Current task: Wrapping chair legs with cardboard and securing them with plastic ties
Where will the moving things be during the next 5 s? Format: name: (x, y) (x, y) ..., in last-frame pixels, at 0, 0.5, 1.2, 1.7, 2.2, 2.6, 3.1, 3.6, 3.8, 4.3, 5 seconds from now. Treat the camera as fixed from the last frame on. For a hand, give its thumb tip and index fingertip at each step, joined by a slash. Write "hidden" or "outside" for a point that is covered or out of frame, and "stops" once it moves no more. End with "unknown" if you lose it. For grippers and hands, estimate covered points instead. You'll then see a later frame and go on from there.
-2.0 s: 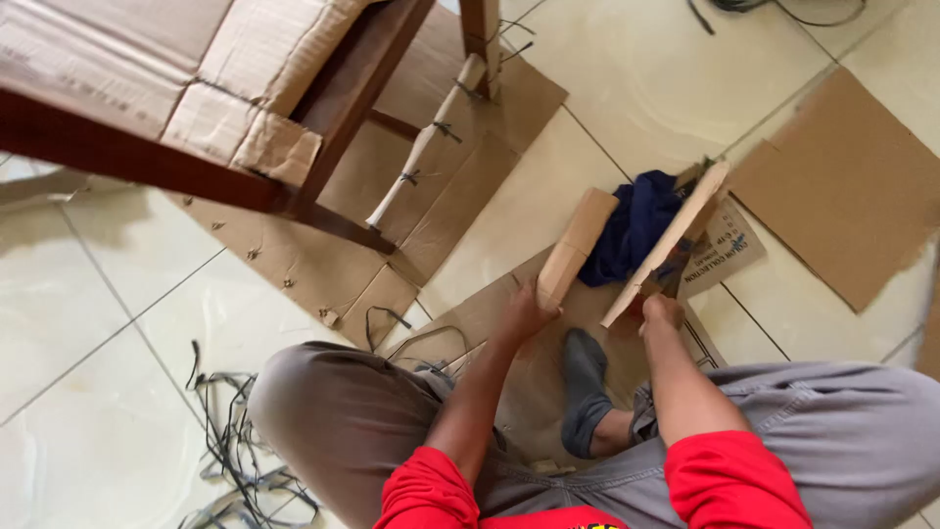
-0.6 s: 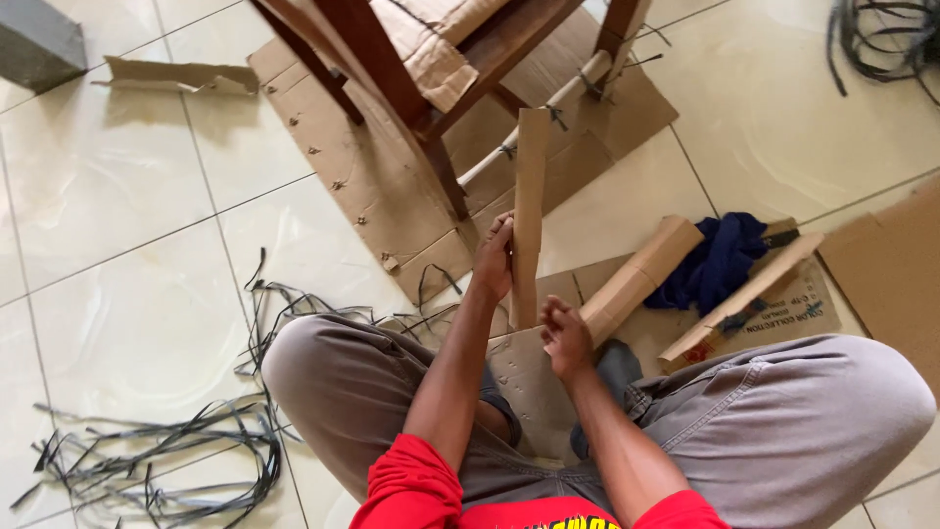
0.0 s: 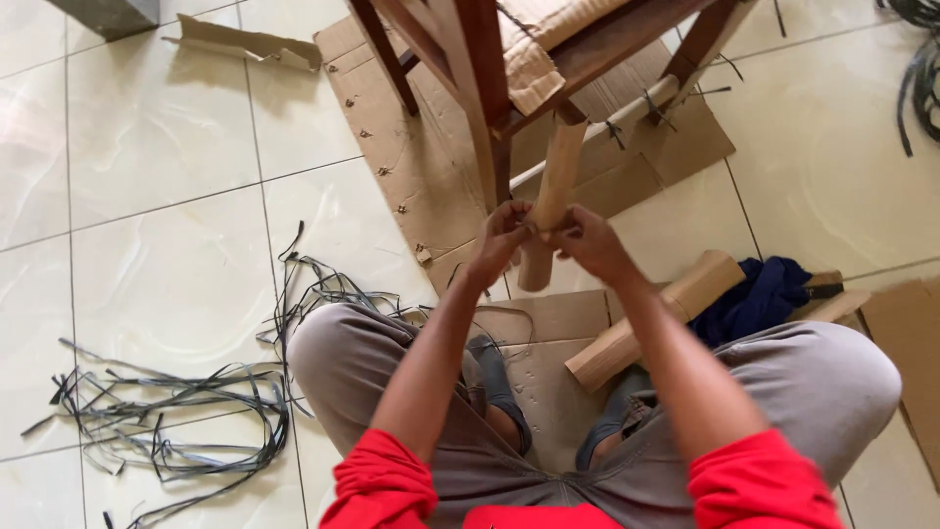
narrow cardboard strip with green print: (552, 203) (507, 201) (505, 193) (496, 187) (488, 202) (473, 219) (464, 209) (437, 181) (431, 163) stops
wide curled cardboard piece with red and blue print: (661, 316) (661, 316) (661, 316) (661, 316) (661, 316) (661, 316) (661, 316) (661, 316) (661, 316) (664, 311) (605, 239)
left hand: (533, 230)/(532, 209) (505, 221)/(494, 213) (498, 211)/(489, 178) (523, 198)/(499, 164) (518, 217)/(497, 209) (491, 213)/(479, 219) (480, 224)/(453, 218) (492, 229)/(476, 218) (502, 225)/(489, 211) (560, 264)/(555, 249) (577, 261)/(591, 213)
right hand: (548, 238)/(554, 226) (511, 224)/(522, 215) (511, 211)/(522, 200) (512, 201)/(518, 188) (513, 231)/(516, 202) (507, 284)/(515, 266) (498, 262)/(508, 256) (503, 253)/(499, 236) (543, 263)/(542, 253) (681, 291)/(721, 287) (605, 270)/(601, 242)

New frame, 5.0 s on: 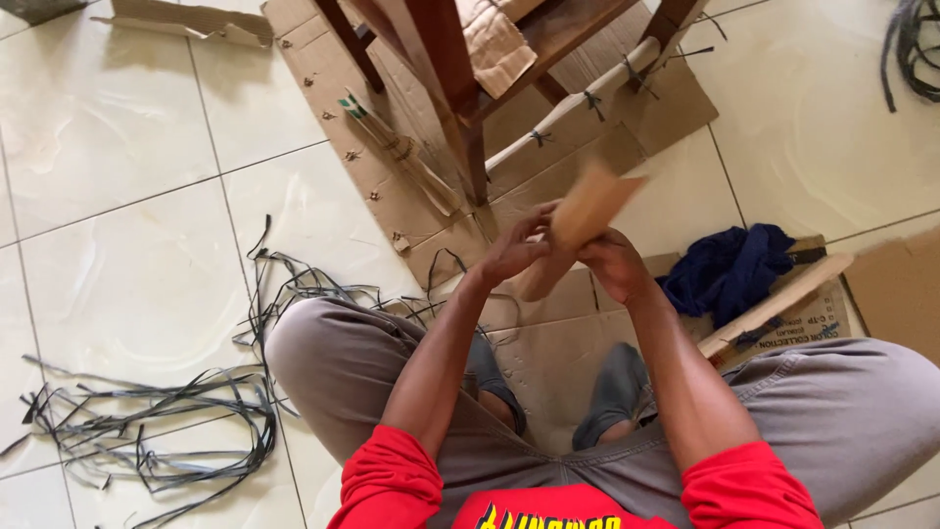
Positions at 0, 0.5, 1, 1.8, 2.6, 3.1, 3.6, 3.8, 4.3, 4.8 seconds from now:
wide curled cardboard piece with red and blue print: (579, 228) (468, 190) (450, 163) (453, 162) (540, 171) (551, 173) (549, 169) (546, 171) (627, 223) (627, 223)
left hand: (553, 251)/(564, 200) (460, 201)/(455, 178) (454, 178)/(432, 131) (483, 163)/(453, 129) (574, 177)/(539, 152) (587, 185)/(554, 148) (582, 180)/(548, 136) (578, 188)/(535, 123) (537, 219)/(494, 159) (467, 283)/(461, 267)
right hand: (582, 255)/(577, 227) (494, 208)/(498, 190) (472, 183)/(481, 148) (462, 198)/(478, 176) (540, 199)/(553, 199) (548, 199)/(561, 198) (541, 206)/(566, 184) (543, 248)/(563, 230) (530, 268)/(540, 252) (516, 258)/(516, 239)

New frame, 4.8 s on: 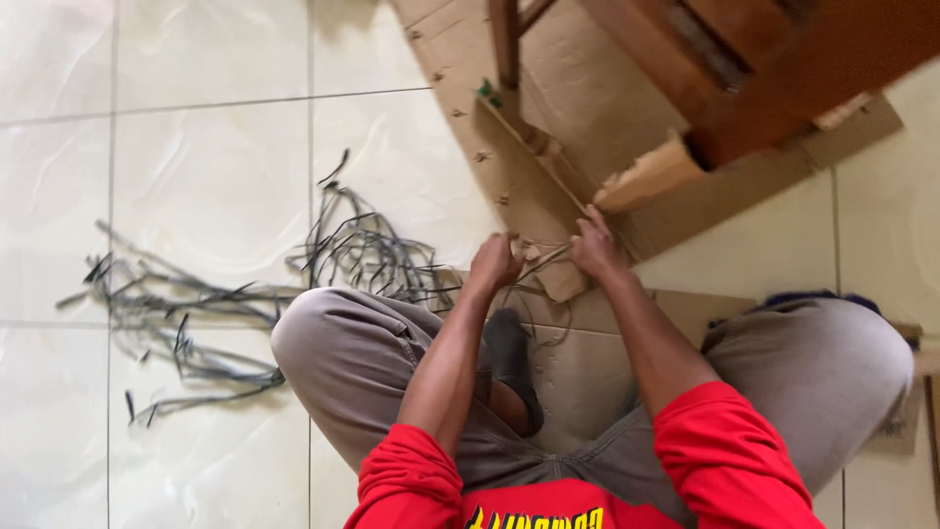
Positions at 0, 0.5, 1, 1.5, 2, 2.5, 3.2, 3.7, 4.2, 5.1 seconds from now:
long black plastic tie: hidden hidden hidden (426, 277) (418, 252) (530, 233) (519, 226) (464, 243) (454, 242) (447, 180)
left hand: (522, 254)/(518, 236) (485, 274)/(475, 261) (475, 276)/(462, 269) (417, 270)/(413, 264) (403, 240)/(401, 233) (521, 247)/(518, 232) (450, 238)/(449, 237) (415, 236)/(421, 240) (394, 247)/(398, 250) (426, 270)/(418, 261)
right hand: (576, 240)/(581, 221) (529, 250)/(527, 233) (530, 261)/(525, 256) (531, 267)/(527, 262) (532, 262)/(528, 258) (543, 183)/(529, 192) (601, 161)/(589, 172) (533, 253)/(536, 249) (528, 290)/(525, 291) (525, 280)/(519, 274)

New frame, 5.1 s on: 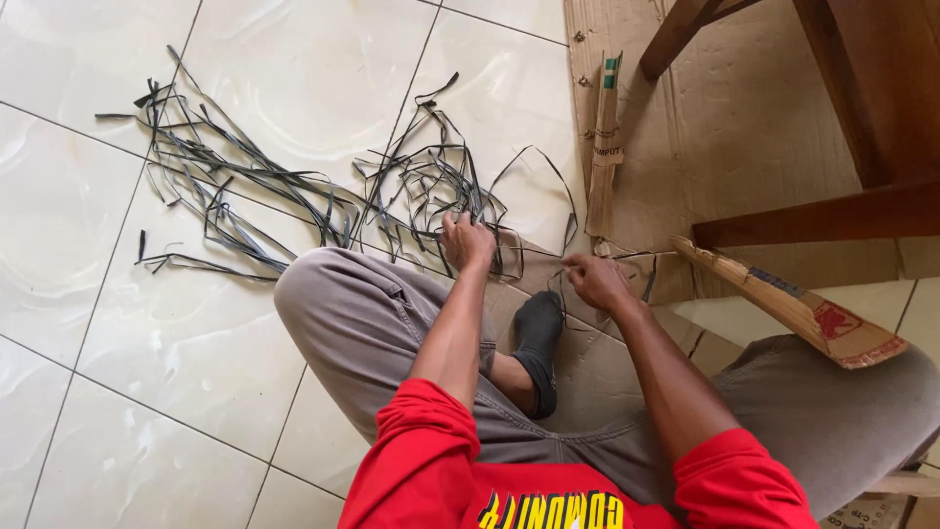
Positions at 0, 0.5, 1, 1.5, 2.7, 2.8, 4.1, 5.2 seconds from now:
short black plastic tie: (473, 220) (467, 214) (557, 217) (577, 236) (585, 225) (582, 222) (598, 225) (681, 183)
left hand: (476, 225)/(469, 213) (470, 220)/(463, 207) (551, 221)/(544, 210) (572, 245)/(571, 241) (582, 228)/(574, 224) (562, 226)/(559, 224) (594, 220)/(585, 224) (544, 192)/(507, 193)
right hand: (570, 272)/(565, 265) (569, 272)/(565, 267) (578, 221)/(569, 220) (588, 230)/(586, 229) (591, 224)/(589, 234) (600, 219)/(598, 229) (609, 225)/(610, 235) (694, 192)/(686, 201)

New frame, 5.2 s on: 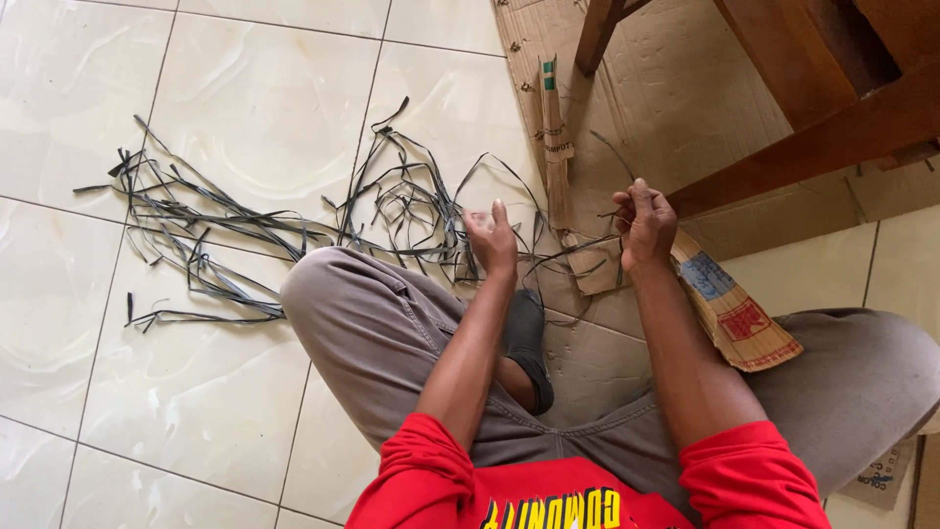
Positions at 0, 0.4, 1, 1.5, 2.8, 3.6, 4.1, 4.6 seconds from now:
wide curled cardboard piece with red and blue print: (724, 298) (724, 298) (724, 298) (718, 296) (784, 193) (779, 186) (794, 188) (765, 178)
short black plastic tie: (629, 173) (595, 216) (610, 215) (570, 233) hidden hidden hidden hidden
left hand: (502, 202)/(469, 208) (593, 241)/(581, 199) (637, 267)/(658, 236) (668, 312)/(687, 311) (700, 210)/(722, 156) (751, 213)/(739, 154) (759, 214)/(766, 158) (727, 211)/(744, 145)
right hand: (642, 180)/(637, 190) (605, 185)/(604, 194) (612, 187)/(612, 194) (560, 237)/(563, 240) (719, 205)/(755, 248) (850, 220)/(849, 202) (743, 198)/(787, 189) (717, 185)/(743, 171)

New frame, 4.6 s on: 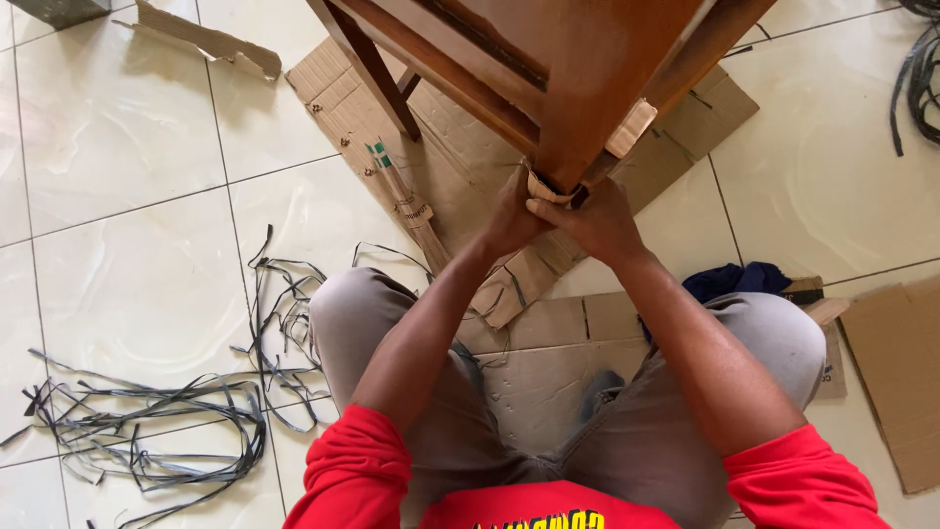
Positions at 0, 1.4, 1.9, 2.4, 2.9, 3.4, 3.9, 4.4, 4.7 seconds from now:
short black plastic tie: hidden (514, 218) (527, 215) (541, 212) (556, 202) (563, 199) (561, 206) (563, 198) (553, 200)
left hand: (567, 214)/(549, 158) (532, 206)/(536, 212) (548, 204)/(550, 211) (564, 206)/(564, 211) (564, 206)/(565, 207) (568, 211)/(568, 215) (570, 215)/(571, 214) (568, 223)/(568, 220) (565, 222)/(565, 232)
right hand: (534, 205)/(555, 181) (541, 185)/(560, 185) (543, 197)/(590, 166) (560, 192)/(587, 189) (563, 192)/(573, 171) (579, 230)/(573, 204) (563, 270)/(559, 259) (569, 205)/(573, 203) (558, 210)/(572, 212)

